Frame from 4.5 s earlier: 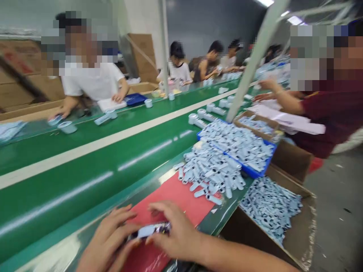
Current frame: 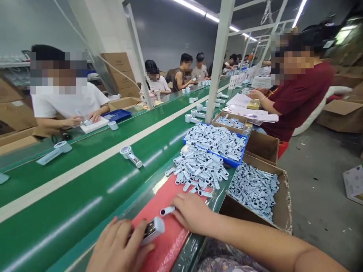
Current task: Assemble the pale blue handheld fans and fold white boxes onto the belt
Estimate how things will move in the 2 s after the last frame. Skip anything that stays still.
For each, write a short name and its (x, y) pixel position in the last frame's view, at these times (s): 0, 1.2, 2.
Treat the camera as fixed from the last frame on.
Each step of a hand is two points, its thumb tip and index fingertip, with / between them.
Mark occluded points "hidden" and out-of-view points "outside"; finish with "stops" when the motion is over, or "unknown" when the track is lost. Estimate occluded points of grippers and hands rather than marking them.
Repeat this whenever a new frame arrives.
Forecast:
pale blue handheld fan: (147, 232) (146, 270) (151, 263)
pale blue fan handle cover: (168, 211) (156, 256) (154, 254)
left hand: (146, 243)/(147, 228) outside/(152, 258) (153, 270)/(152, 245)
right hand: (174, 212)/(174, 209) (163, 261)/(149, 251) (160, 252)/(150, 248)

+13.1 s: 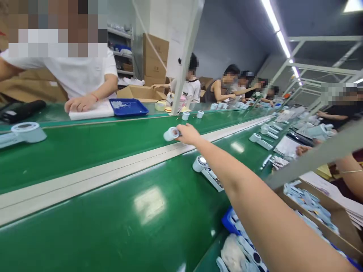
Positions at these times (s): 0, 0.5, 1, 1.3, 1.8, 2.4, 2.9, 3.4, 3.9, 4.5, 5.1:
pale blue handheld fan: (175, 134) outside outside outside outside outside outside outside outside outside outside

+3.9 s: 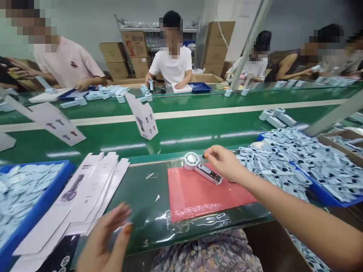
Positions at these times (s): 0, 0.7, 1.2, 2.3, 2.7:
pale blue handheld fan: (202, 168) (197, 167) (192, 161) stops
left hand: (128, 226)/(118, 210) (199, 174)/(200, 165) (192, 168)/(191, 161) stops
right hand: (207, 154)/(207, 158) (214, 164)/(211, 165) (200, 158)/(199, 161) (198, 156)/(201, 159) (207, 166)/(199, 160)

